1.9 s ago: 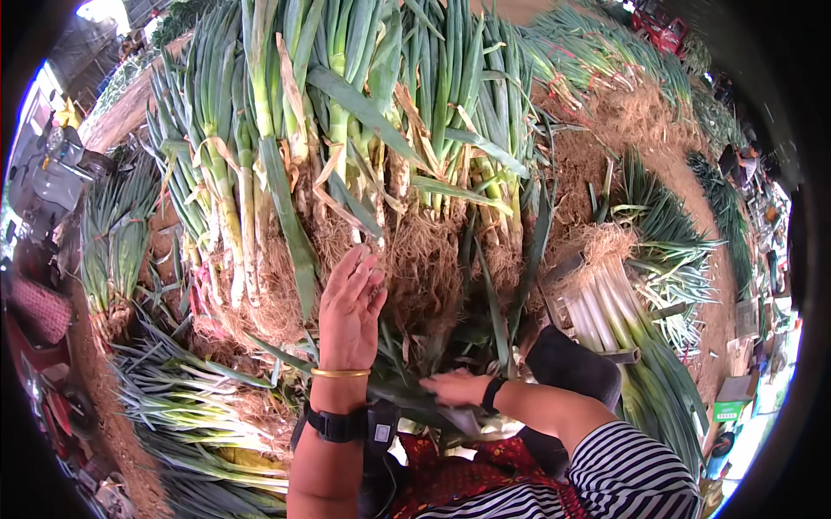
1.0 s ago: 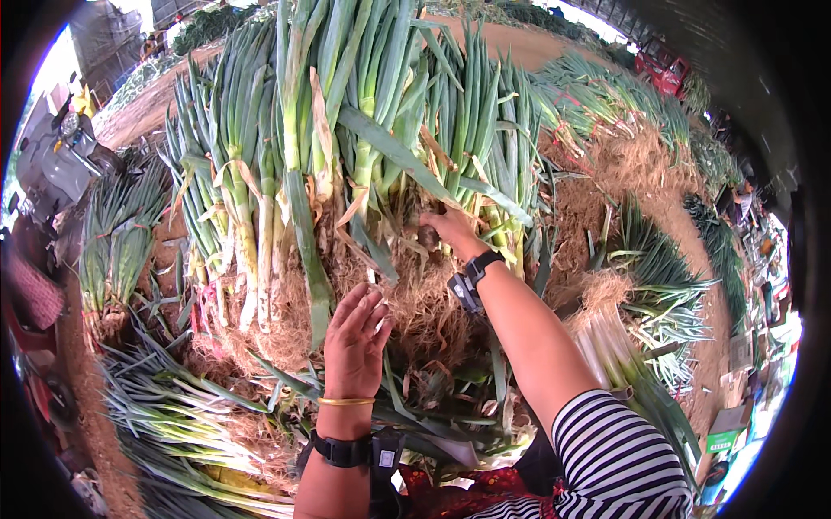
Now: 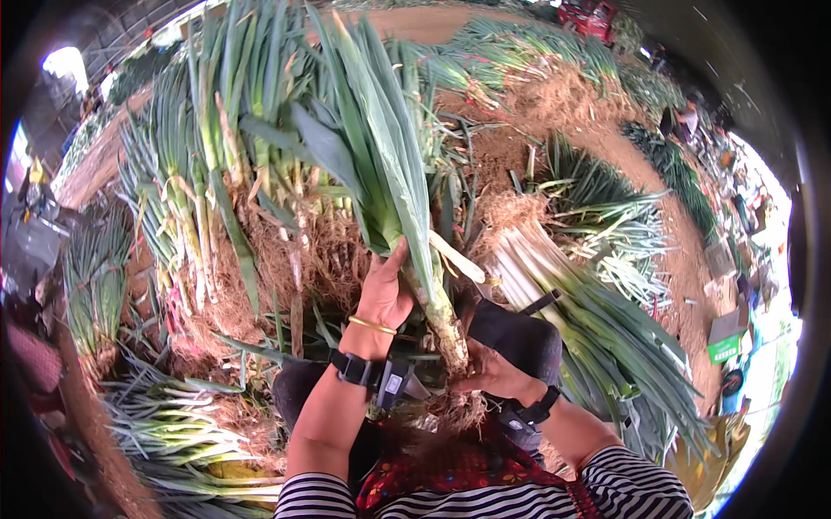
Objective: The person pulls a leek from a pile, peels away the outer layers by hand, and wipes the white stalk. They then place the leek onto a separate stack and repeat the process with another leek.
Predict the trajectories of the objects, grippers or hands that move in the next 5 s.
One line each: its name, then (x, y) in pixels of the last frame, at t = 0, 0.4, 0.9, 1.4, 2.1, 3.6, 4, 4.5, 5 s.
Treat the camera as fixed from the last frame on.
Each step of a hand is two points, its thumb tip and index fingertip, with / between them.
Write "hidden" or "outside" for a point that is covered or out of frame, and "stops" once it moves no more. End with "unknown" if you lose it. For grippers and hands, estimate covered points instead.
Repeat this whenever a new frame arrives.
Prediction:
thick leek with broad green leaves: (409, 253) (362, 235) (299, 273) (227, 289) (242, 306) (235, 325) (255, 327) (278, 388) (189, 510)
left hand: (402, 242)/(404, 226) (397, 245)/(369, 218) (261, 264)/(289, 245) (162, 263)/(190, 251) (211, 290)/(232, 264) (145, 314)/(174, 254) (163, 333)/(216, 296) (219, 403)/(245, 390) (119, 500)/(132, 509)
right hand: (453, 385)/(447, 343) (428, 306)/(437, 265) (387, 319)/(386, 305) (452, 380)/(459, 369) (292, 306)/(297, 279) (322, 317)/(315, 315) (355, 281)/(352, 291) (386, 288)/(375, 292) (458, 307)/(453, 318)

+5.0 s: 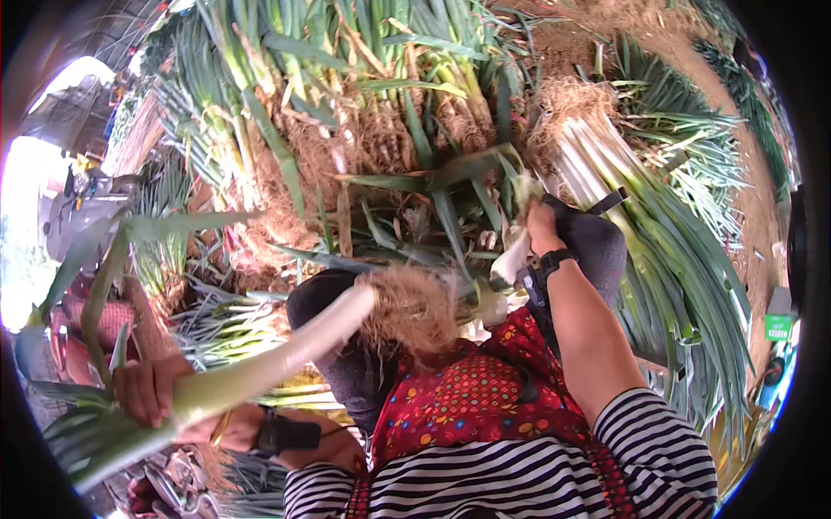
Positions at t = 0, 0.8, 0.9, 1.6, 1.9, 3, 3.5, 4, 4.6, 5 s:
thick leek with broad green leaves: (182, 402) (293, 241) (295, 241) (202, 285) (202, 302) (270, 258) (285, 247) (279, 235) (273, 230) (248, 228)
left hand: (116, 393)/(127, 401) (246, 242)/(275, 207) (247, 243)/(277, 207) (160, 300)/(185, 263) (162, 345)/(162, 281) (277, 244)/(272, 229) (336, 241)/(319, 209) (297, 213)/(317, 224) (291, 221)/(307, 231) (262, 237)/(277, 240)
right hand: (530, 201)/(524, 214) (316, 197)/(325, 203) (323, 187)/(334, 205) (478, 207)/(485, 202) (373, 264)/(358, 229) (383, 226)/(396, 234) (399, 207)/(411, 221) (428, 214)/(433, 229) (426, 242)/(431, 246) (433, 271)/(449, 287)

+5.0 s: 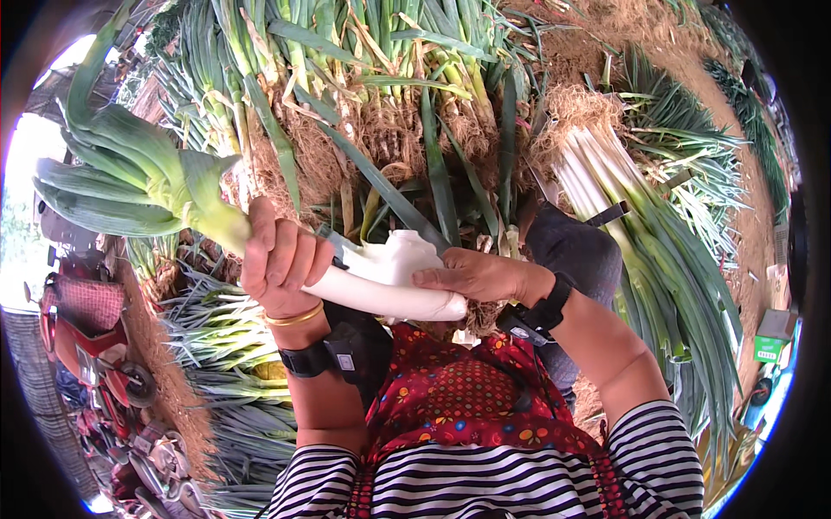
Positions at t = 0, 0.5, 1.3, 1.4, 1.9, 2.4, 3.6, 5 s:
thick leek with broad green leaves: (234, 230) (189, 258) (218, 260) (213, 254) (229, 277) hidden (193, 268) (162, 387)
left hand: (247, 240)/(262, 243) (202, 329)/(224, 296) (239, 245)/(247, 259) (235, 242)/(248, 267) (182, 273)/(193, 275) (216, 244)/(219, 253) (218, 262)/(212, 266) (165, 365)/(176, 375)
right hand: (418, 276)/(434, 291) (414, 298)/(400, 324) (400, 296)/(412, 295) (402, 295)/(414, 295) (374, 299)/(382, 320) (371, 310)/(372, 324) (452, 293)/(452, 291) (406, 246)/(411, 240)

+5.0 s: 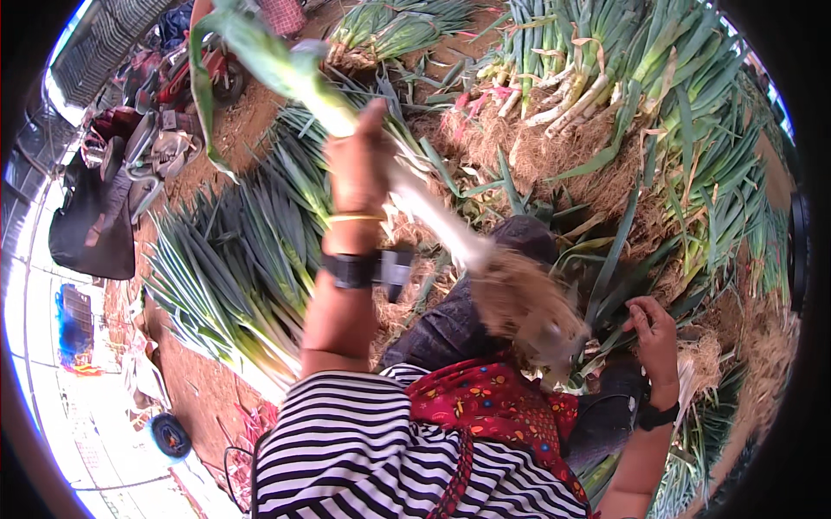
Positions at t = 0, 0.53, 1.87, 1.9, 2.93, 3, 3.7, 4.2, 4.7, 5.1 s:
thick leek with broad green leaves: (338, 117) (283, 299) hidden hidden hidden hidden hidden hidden hidden hidden
leek with a dry tan outer leaf: hidden hidden (656, 92) (656, 92) (656, 92) (656, 92) (656, 92) (664, 121) (711, 125) (714, 176)
left hand: (375, 111)/(369, 130) (292, 314)/(291, 313) (621, 181)/(619, 175) (624, 179)/(621, 173) (616, 156)/(615, 159) (621, 160)/(620, 164) (614, 144)/(609, 151) (609, 142)/(607, 147) (614, 136)/(598, 133) (649, 138)/(657, 139)
right hand: (635, 308)/(632, 307) (605, 318)/(602, 320) (650, 286)/(646, 290) (651, 281)/(648, 286) (637, 232)/(639, 227) (643, 237)/(648, 235) (649, 234)/(651, 226) (610, 201)/(626, 195) (686, 199)/(682, 194) (610, 347)/(631, 307)

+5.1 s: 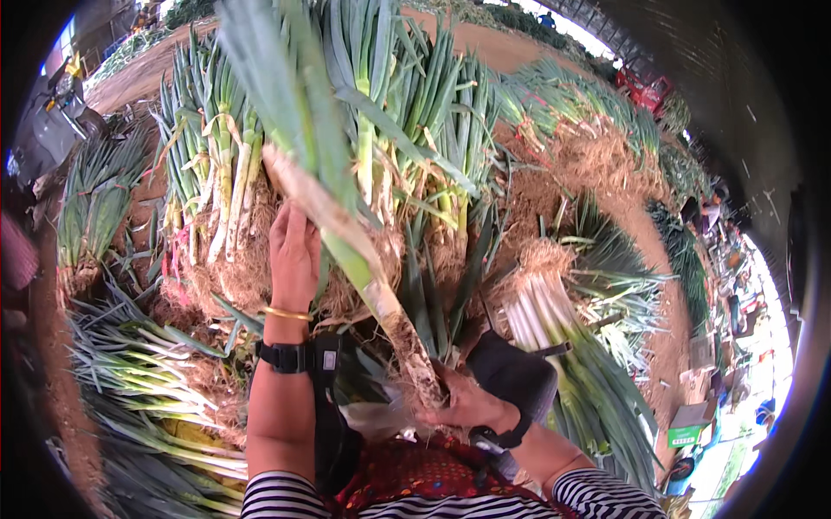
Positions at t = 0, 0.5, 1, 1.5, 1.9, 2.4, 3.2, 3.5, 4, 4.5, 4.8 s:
leek with a dry tan outer leaf: (348, 247) (325, 256) (254, 275) (233, 263) (288, 256) (240, 261) (227, 259) (236, 283) (243, 280) (233, 300) (238, 298)
left hand: (293, 207)/(309, 189) (281, 218)/(284, 208) (175, 217)/(207, 203) (169, 208)/(188, 200) (278, 215)/(276, 209) (214, 198)/(214, 217) (188, 221)/(209, 208) (164, 255)/(221, 198) (187, 220)/(207, 213) (176, 218)/(197, 222) (177, 214)/(193, 225)
right hand: (422, 413)/(413, 356) (375, 283)/(381, 266) (459, 295)/(455, 307) (467, 360)/(468, 349) (314, 249)/(325, 234) (432, 299)/(436, 308) (398, 335)/(405, 302) (326, 312)/(321, 313) (408, 274)/(397, 291) (472, 429)/(471, 428) (503, 463)/(496, 455)

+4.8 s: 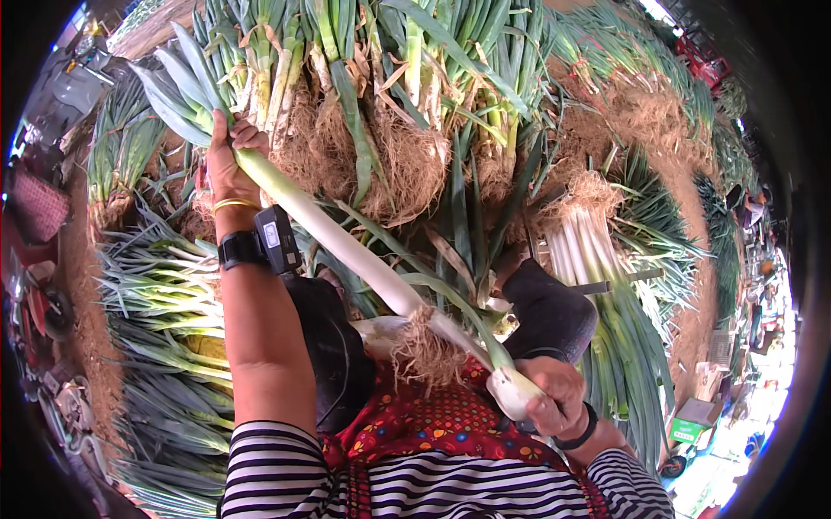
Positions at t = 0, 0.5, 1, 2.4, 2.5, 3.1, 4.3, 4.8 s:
leek with a dry tan outer leaf: (260, 169) (233, 191) (179, 252) hidden hidden hidden hidden hidden
leek with a long bent green leaf: (414, 65) (414, 65) (414, 65) (414, 65) (414, 65) (417, 56) outside hidden
left hand: (207, 113)/(224, 122) (166, 147)/(182, 155) (99, 213)/(118, 212) (203, 247)/(192, 238) (207, 220)/(202, 203) (360, 118)/(343, 115) (427, 159)/(435, 119) (386, 174)/(390, 161)
right hand: (532, 399)/(526, 389) (407, 284)/(411, 215) (378, 292)/(380, 270) (443, 213)/(447, 211) (444, 204)/(448, 203) (423, 104)/(433, 93) outside outside

